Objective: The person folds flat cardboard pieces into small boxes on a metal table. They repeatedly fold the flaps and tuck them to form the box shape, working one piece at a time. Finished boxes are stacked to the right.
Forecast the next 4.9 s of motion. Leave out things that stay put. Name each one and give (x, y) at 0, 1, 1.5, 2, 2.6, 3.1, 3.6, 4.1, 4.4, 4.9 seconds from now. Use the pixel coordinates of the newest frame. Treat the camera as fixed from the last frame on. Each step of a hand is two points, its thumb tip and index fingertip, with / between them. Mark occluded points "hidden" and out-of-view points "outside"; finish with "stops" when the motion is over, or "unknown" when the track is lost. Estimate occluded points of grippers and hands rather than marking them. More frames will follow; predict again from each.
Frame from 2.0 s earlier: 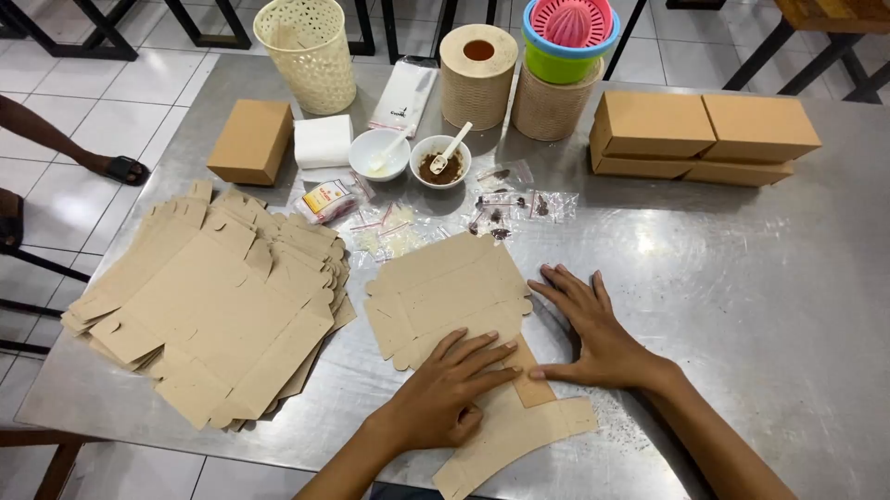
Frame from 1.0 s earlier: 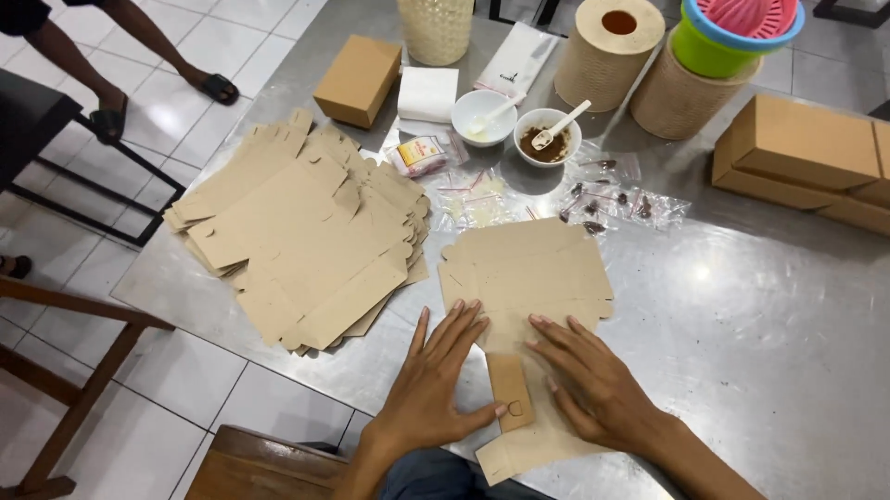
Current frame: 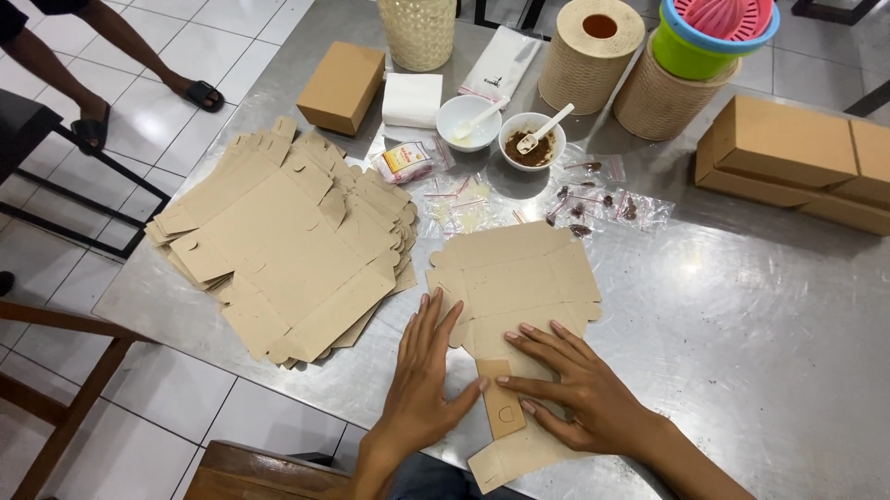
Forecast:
left hand: (486, 376)/(461, 303) (502, 376)/(496, 379) (535, 368)/(526, 304) (555, 374)/(571, 254) (556, 346)/(561, 250) (552, 348)/(560, 244) stops
right hand: (523, 405)/(497, 383) (585, 321)/(603, 314) (584, 340)/(599, 340) (564, 354)/(563, 340) (558, 348)/(551, 283) (551, 327)/(551, 273) (559, 323)/(553, 272) (563, 348)/(552, 270) (558, 336)/(553, 272) (557, 315)/(551, 272)

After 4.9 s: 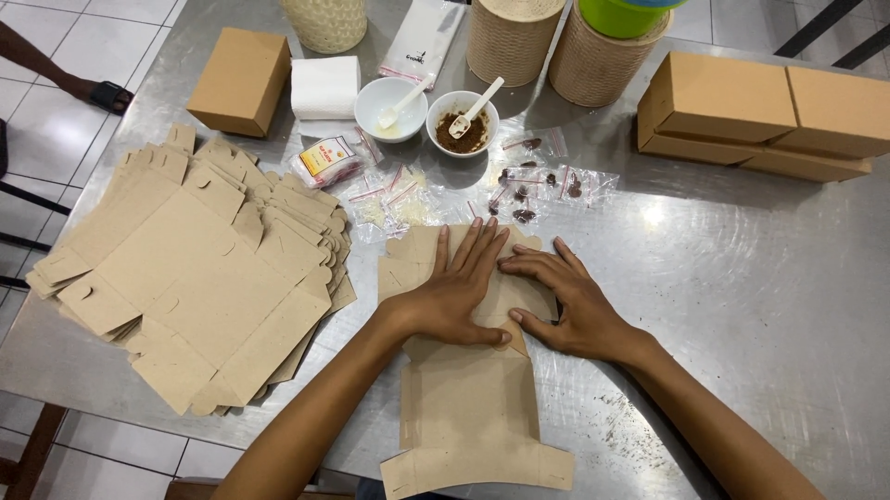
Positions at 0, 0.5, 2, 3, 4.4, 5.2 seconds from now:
right hand: (512, 315)/(501, 269) (515, 347)/(501, 270) (510, 332)/(499, 267) (517, 355)/(499, 268) (513, 358)/(500, 270) (507, 333)/(496, 271)

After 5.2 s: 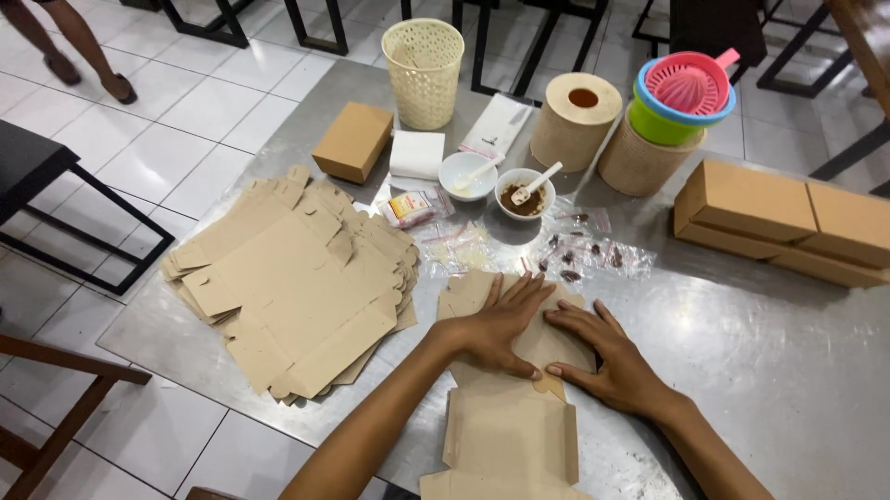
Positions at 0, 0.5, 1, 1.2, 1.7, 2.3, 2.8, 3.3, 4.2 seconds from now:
left hand: (540, 381)/(554, 284) (452, 344)/(446, 331) (447, 348)/(437, 327) (445, 348)/(439, 329) (442, 341)/(431, 323) (466, 360)/(469, 341) (472, 352)/(497, 313) (470, 366)/(470, 314) (460, 390)/(470, 311)
right hand: (550, 372)/(545, 315) (555, 360)/(548, 316) (553, 374)/(544, 317) (554, 385)/(544, 314) (520, 326)/(509, 302) (479, 343)/(468, 306) (474, 373)/(465, 302) (479, 367)/(467, 293) (483, 368)/(471, 299)

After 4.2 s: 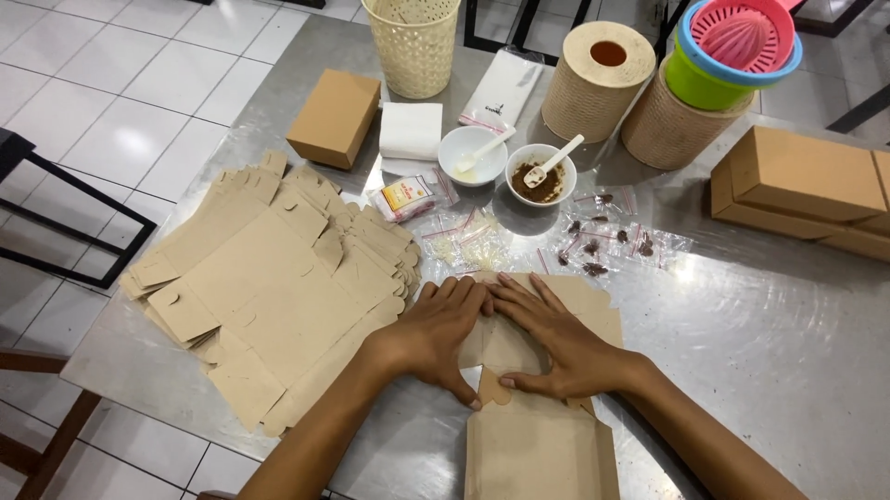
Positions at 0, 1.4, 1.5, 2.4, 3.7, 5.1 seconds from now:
flat brown cardboard box blank: (537, 394) (539, 397) (540, 396) (539, 398) (539, 401) (540, 413)
left hand: (475, 416)/(480, 319) (478, 413)/(488, 323) (482, 407)/(489, 321) (481, 400)/(488, 315) (483, 393)/(485, 323) (482, 412)/(502, 384)
right hand: (500, 386)/(482, 306) (500, 385)/(483, 295) (501, 384)/(485, 292) (501, 385)/(485, 292) (502, 388)/(484, 297) (607, 414)/(587, 386)

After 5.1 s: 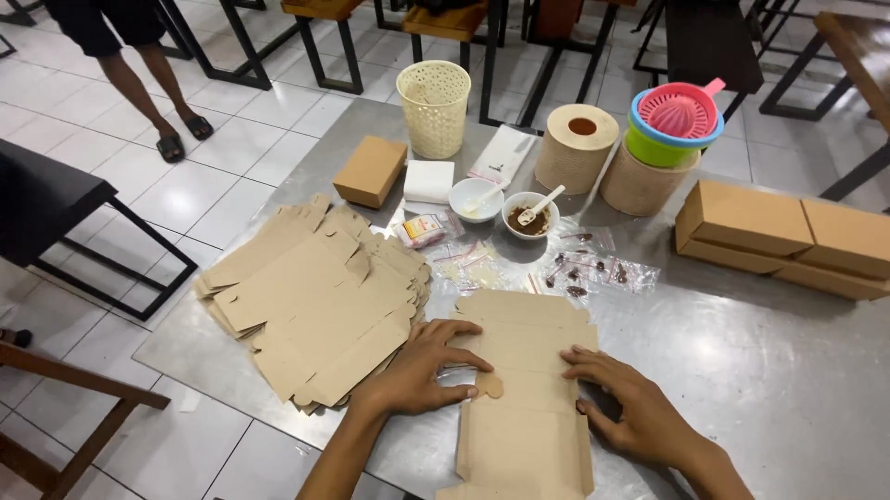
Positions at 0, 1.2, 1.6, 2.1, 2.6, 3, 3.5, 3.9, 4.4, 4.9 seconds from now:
flat brown cardboard box blank: (523, 399) (528, 381) (525, 393) (527, 390) (526, 389) (524, 393) stops
left hand: (474, 394)/(491, 373) (471, 383)/(459, 400) (480, 372)/(471, 343) (559, 334)/(530, 282) (558, 321)/(532, 293) (562, 326)/(535, 287) (562, 330)/(533, 293) (555, 350)/(552, 320) (556, 350)/(552, 332) (565, 359)/(552, 333)
right hand: (581, 403)/(563, 378) (594, 376)/(610, 392) (576, 405)/(601, 414) (581, 404)/(597, 409) (593, 389)/(587, 397) (591, 380)/(580, 346) (597, 367)/(600, 325) (597, 392)/(589, 338) (595, 423)/(586, 365) (591, 436)/(592, 374)

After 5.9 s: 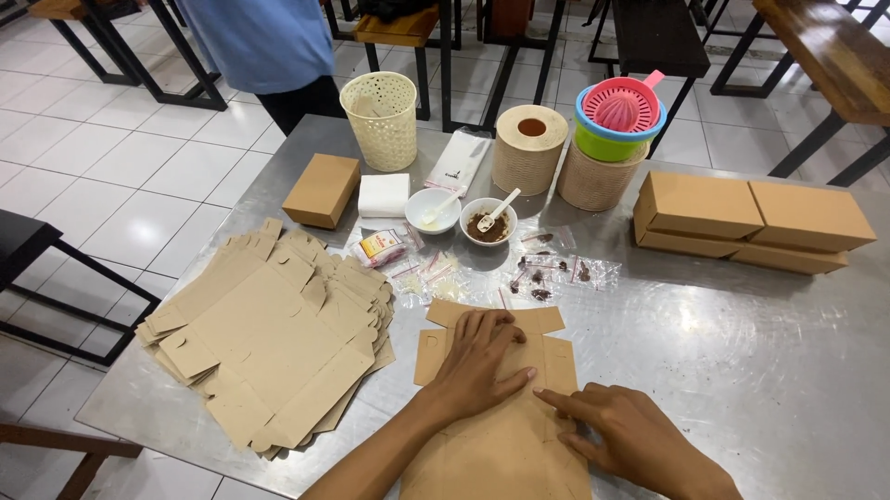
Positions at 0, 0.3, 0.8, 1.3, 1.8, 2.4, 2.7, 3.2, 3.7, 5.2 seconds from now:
left hand: (533, 371)/(519, 345) (532, 371)/(519, 345) (533, 371)/(521, 345) (534, 434)/(533, 340) (535, 421)/(535, 337) (526, 414)/(533, 337) stops
right hand: (564, 433)/(537, 395) (569, 432)/(567, 413) (567, 429)/(572, 422) (554, 422)/(536, 397) (536, 426)/(535, 351) (532, 423)/(541, 342) (538, 409)/(542, 342) (543, 401)/(544, 343) (538, 408)/(543, 342) (536, 409)/(544, 343)

